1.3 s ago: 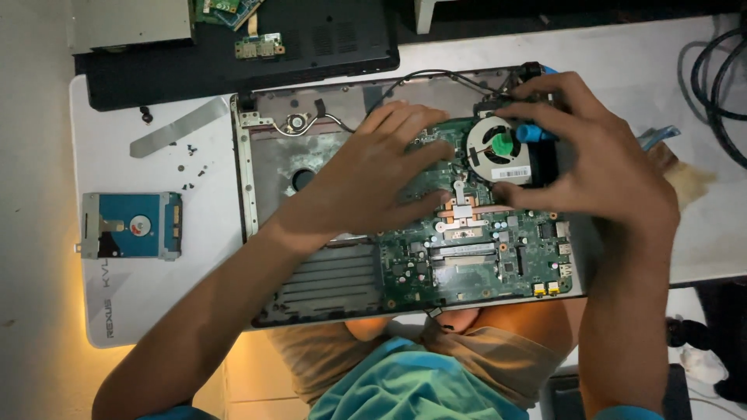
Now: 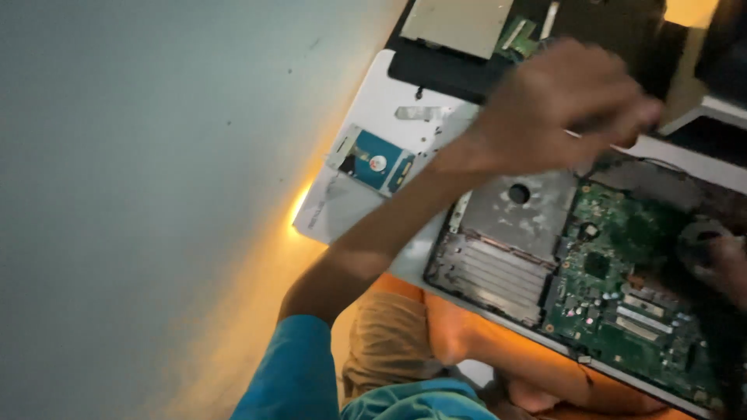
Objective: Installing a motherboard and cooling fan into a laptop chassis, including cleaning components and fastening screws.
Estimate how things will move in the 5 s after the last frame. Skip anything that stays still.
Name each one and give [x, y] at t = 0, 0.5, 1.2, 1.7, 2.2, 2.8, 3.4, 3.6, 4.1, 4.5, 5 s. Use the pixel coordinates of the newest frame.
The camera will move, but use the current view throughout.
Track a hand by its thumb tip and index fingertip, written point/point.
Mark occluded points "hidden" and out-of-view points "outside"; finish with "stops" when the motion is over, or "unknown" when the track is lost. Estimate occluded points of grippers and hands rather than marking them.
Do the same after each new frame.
blue screwdriver: hidden [700, 165] [707, 184] [699, 194] [722, 199] outside outside [738, 189] [724, 200] [720, 199] [717, 198]
left hand: [642, 119]/[619, 115] [407, 130]/[406, 127] [417, 133]/[415, 127] [409, 124]/[408, 113] [507, 129]/[506, 118] [654, 168]/[659, 162] [653, 162]/[661, 159] [640, 157]/[656, 155] [656, 156]/[674, 144] [652, 157]/[665, 142] [651, 159]/[659, 145]

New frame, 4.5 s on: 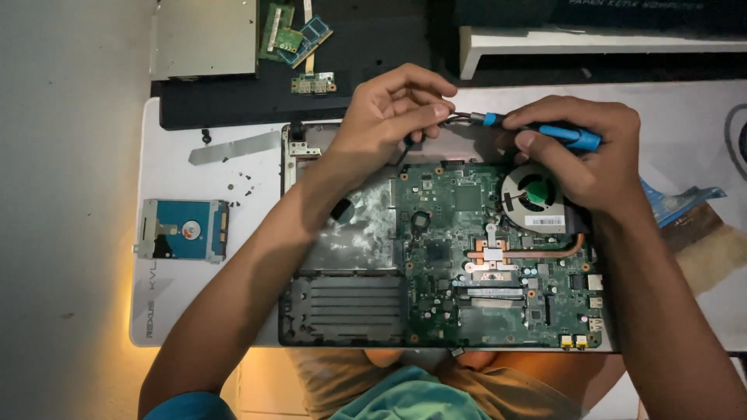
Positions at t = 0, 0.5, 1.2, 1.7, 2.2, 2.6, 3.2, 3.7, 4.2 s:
blue screwdriver: [531, 127] [527, 128] [543, 137] [649, 133] [658, 131] [648, 136] [642, 155] [649, 150] [668, 155]
tiny screw: [452, 112] [453, 112] [462, 128] hidden hidden hidden hidden hidden hidden
left hand: [445, 117]/[451, 94] [447, 117]/[450, 98] [458, 139]/[456, 121] [532, 155]/[553, 136] [561, 148]/[580, 136] [564, 138]/[576, 130] [554, 149]/[573, 142] [548, 166]/[567, 145] [562, 136]/[575, 129]
right hand: [525, 145]/[514, 122] [520, 147]/[512, 124] [528, 155]/[535, 125] [614, 130]/[619, 107] [631, 125]/[628, 105] [626, 138]/[619, 111] [620, 154]/[613, 134] [624, 148]/[621, 123] [648, 148]/[648, 122]

